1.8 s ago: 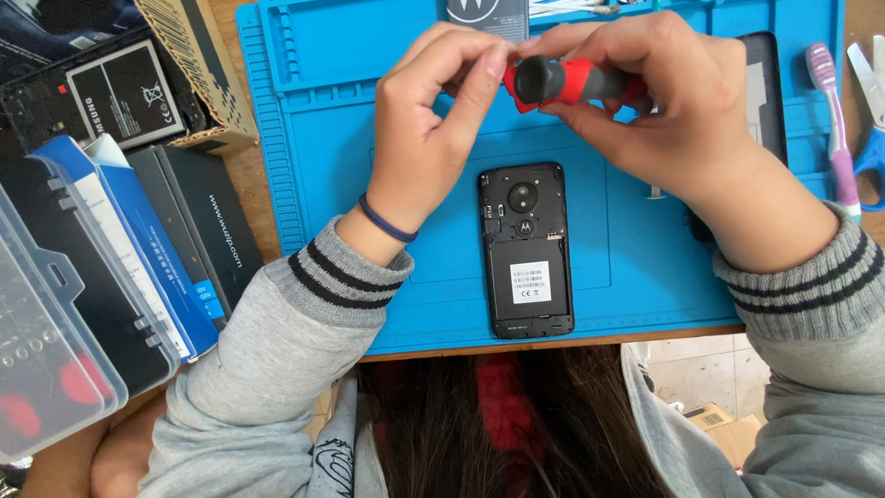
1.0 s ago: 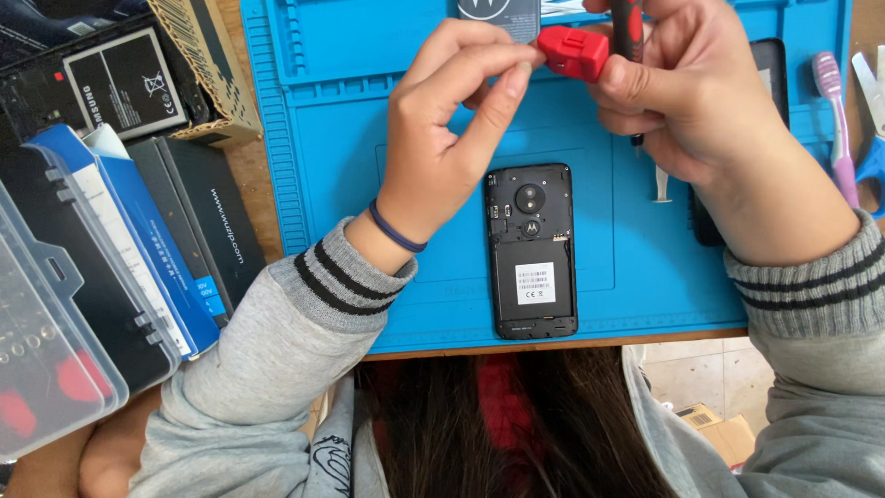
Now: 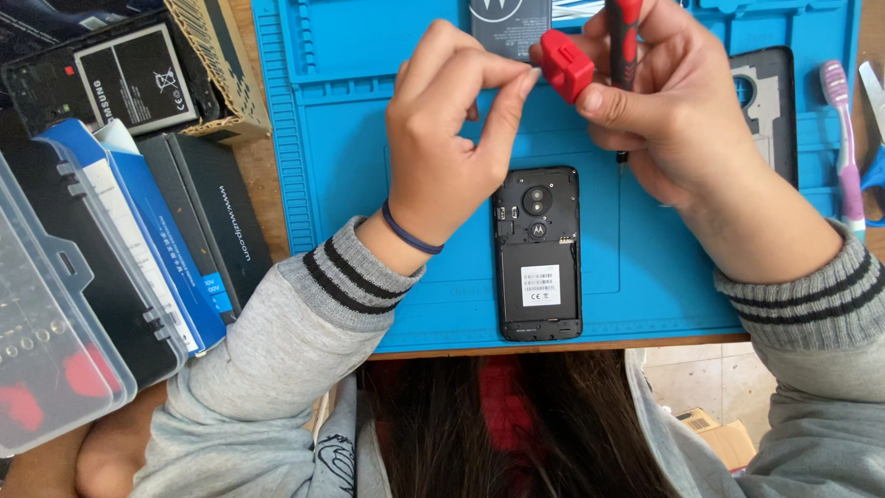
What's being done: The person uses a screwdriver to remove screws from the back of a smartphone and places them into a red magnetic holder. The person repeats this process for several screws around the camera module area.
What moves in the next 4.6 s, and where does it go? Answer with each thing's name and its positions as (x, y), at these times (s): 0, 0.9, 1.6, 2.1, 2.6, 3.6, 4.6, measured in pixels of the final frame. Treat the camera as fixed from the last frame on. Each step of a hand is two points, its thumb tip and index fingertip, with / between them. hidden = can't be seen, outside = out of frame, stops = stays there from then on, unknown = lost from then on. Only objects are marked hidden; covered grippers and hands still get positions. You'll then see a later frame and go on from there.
red and black precision screwdriver: (624, 53) (784, 39) (762, 117) (758, 114) (746, 116) (590, 169) (579, 166)
red magnetic screw holder: (566, 65) (556, 82) stops
tiny phone screw: (534, 68) (543, 103) (556, 122) (555, 126) (553, 136) hidden hidden
left hand: (527, 72)/(522, 88) (552, 101)/(534, 110) (557, 114)/(545, 126) (568, 123)/(547, 127) (586, 202)/(525, 71) (409, 82)/(466, 57) (417, 91)/(476, 59)
right hand: (576, 104)/(599, 35) (837, 34)/outside (853, 115)/(727, 124) (844, 102)/(708, 118) (859, 117)/(716, 113) (576, 233)/(598, 114) (556, 230)/(579, 110)

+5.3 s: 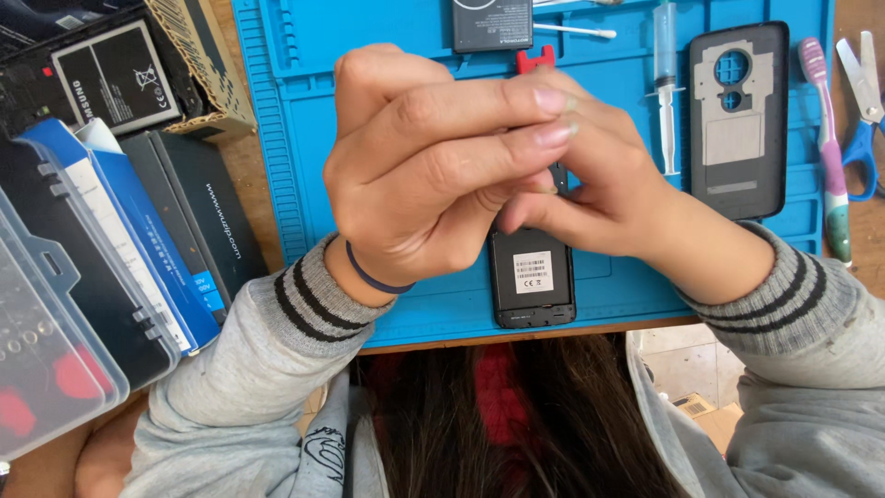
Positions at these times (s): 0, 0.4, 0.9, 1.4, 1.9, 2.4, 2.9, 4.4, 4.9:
left hand: (539, 166)/(562, 138) (520, 182)/(570, 149) (535, 182)/(589, 171) (532, 202)/(611, 196) (543, 187)/(595, 182) (528, 182)/(580, 171) (542, 187)/(583, 177) (533, 193)/(590, 188) (544, 193)/(594, 188)
right hand: (510, 218)/(519, 171) (504, 188)/(564, 157) (552, 211)/(534, 141) (559, 207)/(543, 176) (547, 201)/(548, 178) (565, 176)/(571, 149) (564, 180)/(590, 147) (571, 207)/(578, 143) (572, 189)/(589, 153)

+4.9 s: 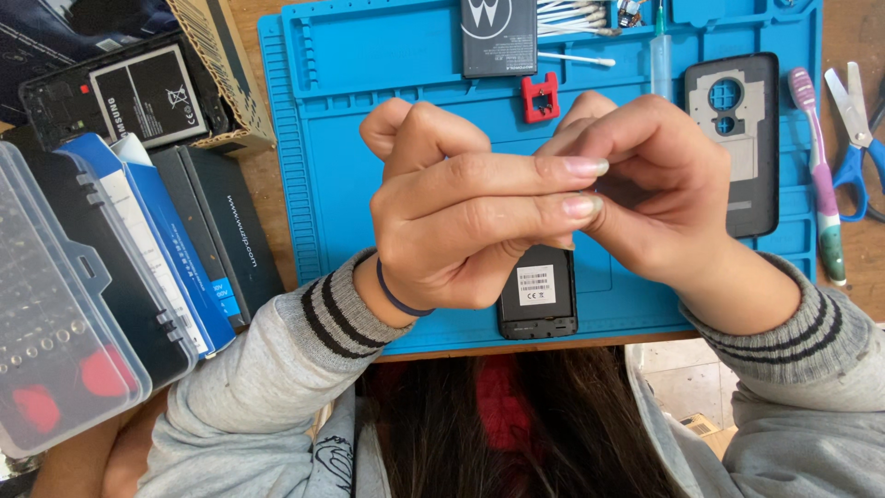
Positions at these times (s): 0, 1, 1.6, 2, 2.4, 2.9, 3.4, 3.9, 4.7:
left hand: (546, 210)/(591, 206) (542, 215)/(597, 211) (544, 214)/(602, 218) (543, 212)/(604, 223) (544, 222)/(610, 228) (544, 233)/(614, 228) (538, 207)/(594, 203) (526, 194)/(576, 191) (542, 192)/(576, 184)
right hand: (572, 207)/(588, 175) (549, 222)/(578, 183) (557, 240)/(557, 192) (547, 228)/(572, 185) (543, 237)/(556, 224) (554, 244)/(577, 203) (529, 205)/(570, 183) (547, 199)/(550, 205) (550, 186)/(540, 189)

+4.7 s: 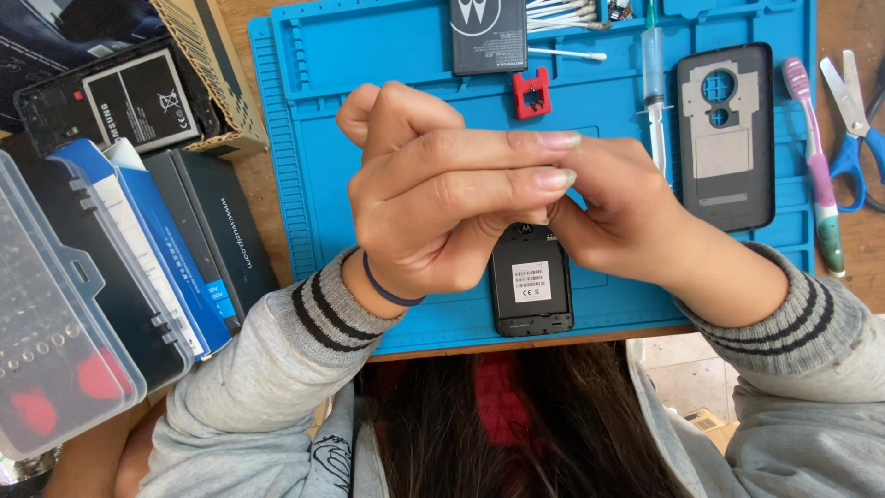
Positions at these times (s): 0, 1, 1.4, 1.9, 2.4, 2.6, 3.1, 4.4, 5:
left hand: (527, 186)/(562, 177) (521, 199)/(574, 189) (531, 196)/(567, 187) (529, 199)/(565, 189) (531, 196)/(567, 187) (527, 204)/(572, 194) (518, 204)/(573, 194) (531, 84)/(539, 90) (534, 83)/(538, 96)
right hand: (541, 181)/(531, 184) (508, 207)/(542, 170) (558, 169)/(543, 165) (545, 169)/(537, 158) (536, 172)/(542, 157) (513, 198)/(552, 153) (540, 189)/(537, 221) (561, 113)/(576, 59) (554, 104)/(562, 71)

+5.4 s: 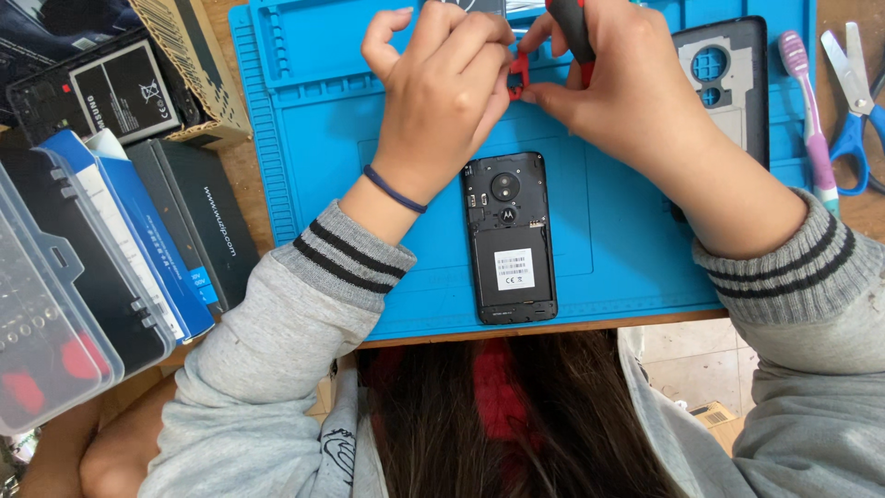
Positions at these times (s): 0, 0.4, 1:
red and black precision screwdriver: (575, 33) (605, 31) (690, 20)
left hand: (496, 57)/(502, 64) (456, 65)/(475, 82) (512, 105)/(503, 107)
right hand: (528, 92)/(537, 49) (537, 67)/(590, 47) outside

